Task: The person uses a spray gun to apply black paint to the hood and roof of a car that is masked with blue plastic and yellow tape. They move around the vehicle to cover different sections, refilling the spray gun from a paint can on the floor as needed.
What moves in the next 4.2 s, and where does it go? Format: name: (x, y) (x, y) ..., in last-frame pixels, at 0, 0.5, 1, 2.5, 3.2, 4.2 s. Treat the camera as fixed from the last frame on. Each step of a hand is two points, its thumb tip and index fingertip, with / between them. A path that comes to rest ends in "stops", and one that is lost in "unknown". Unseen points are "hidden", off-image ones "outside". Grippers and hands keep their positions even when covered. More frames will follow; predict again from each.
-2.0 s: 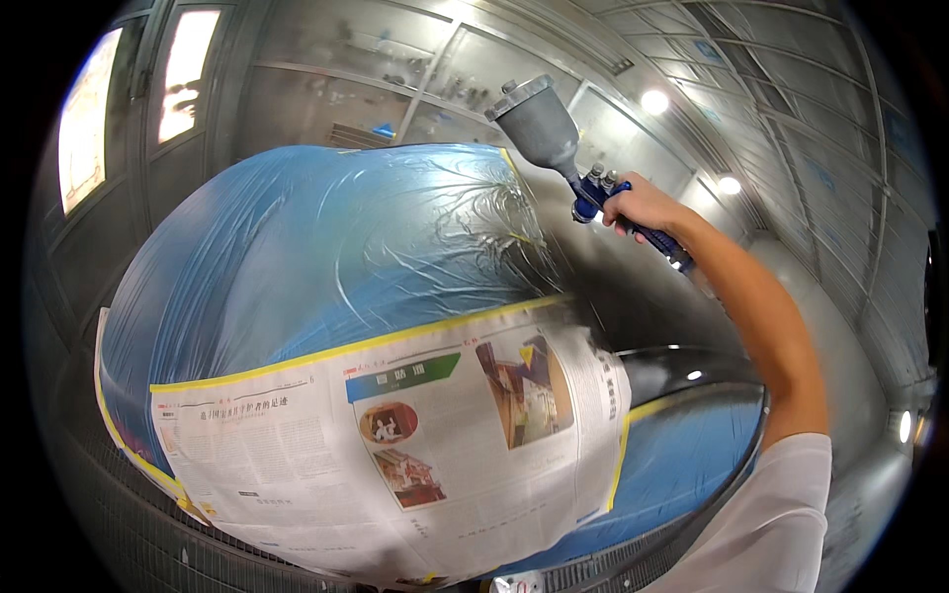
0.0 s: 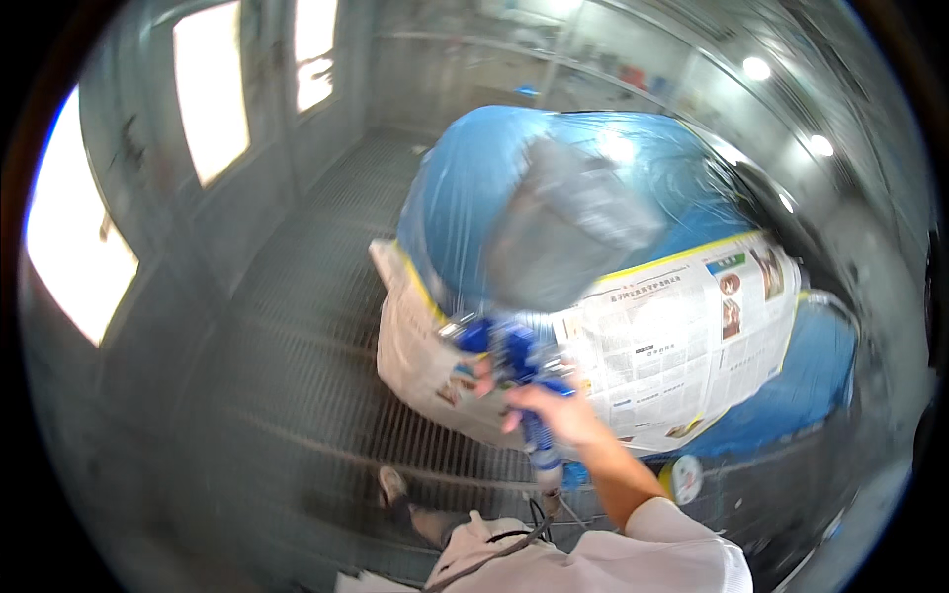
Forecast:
blue spray gun with grey cup: (516, 344) (305, 235) (276, 169) (448, 77) (520, 84) (630, 113)
grey air hose: (489, 560) (325, 440) (238, 299) (384, 57) (503, 46) (614, 97)
left hand: outside (121, 438)/(133, 441) (153, 258)/(156, 266) (386, 48)/(390, 52) (524, 41)/(530, 45) (639, 106)/(641, 111)
right hand: (513, 390)/(495, 350) (290, 259)/(310, 220) (259, 175)/(283, 167) (440, 75)/(444, 81) (513, 83)/(515, 87) (626, 111)/(628, 116)

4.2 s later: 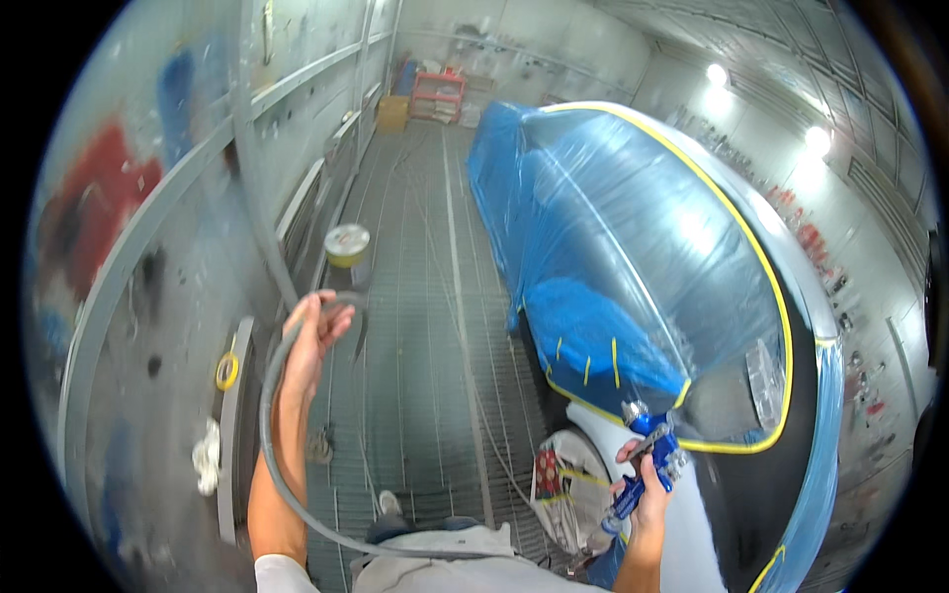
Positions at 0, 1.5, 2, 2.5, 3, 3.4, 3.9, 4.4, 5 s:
blue spray gun with grey cup: (657, 439) (495, 161) (499, 105) (544, 98) (576, 79) (592, 77) (600, 82) (637, 98) (655, 102)
grey air hose: (271, 460) (388, 230) (431, 180) (470, 140) (504, 96) (506, 99) (511, 103) (555, 125) (578, 137)
left hand: (309, 298)/(332, 300) (348, 251)/(348, 247) (382, 248)/(381, 252) (417, 162)/(412, 166) (477, 100)/(470, 104) (483, 109)/(481, 109) (487, 111)/(484, 112) (494, 102)/(494, 104) (505, 93)/(504, 92)
right hand: (644, 456)/(636, 444) (484, 160)/(496, 169) (487, 105)/(496, 114) (535, 98)/(543, 103) (568, 81)/(575, 85) (587, 80)/(591, 84) (596, 87)/(596, 88) (633, 102)/(633, 103) (652, 104)/(654, 106)

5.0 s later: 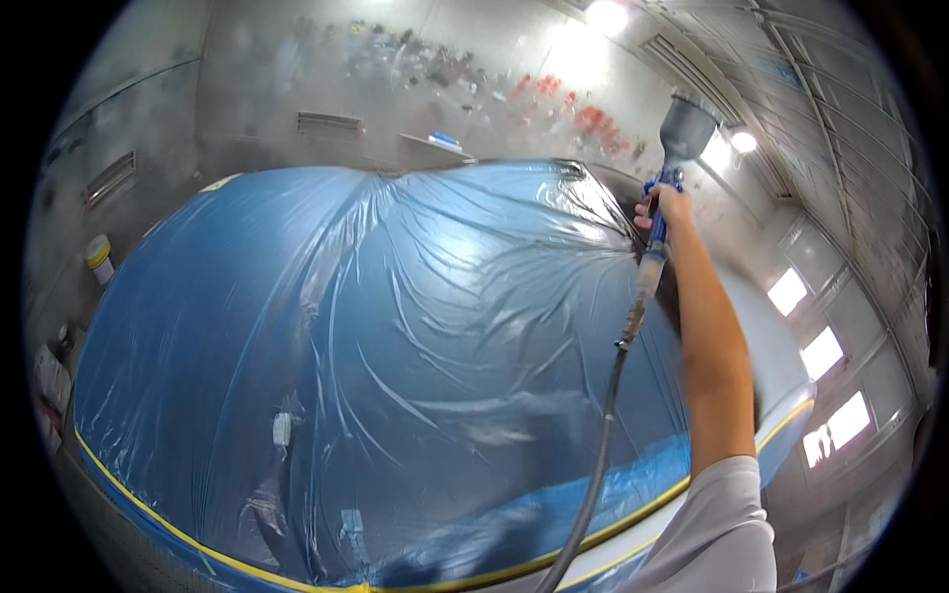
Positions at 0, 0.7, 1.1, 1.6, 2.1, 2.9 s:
blue spray gun with grey cup: (664, 187) (617, 489) (353, 577) (519, 545) (770, 426) outside
right hand: (657, 192)/(653, 194) (610, 520)/(602, 505) outside (515, 572)/(521, 576) (761, 453)/(759, 457) outside

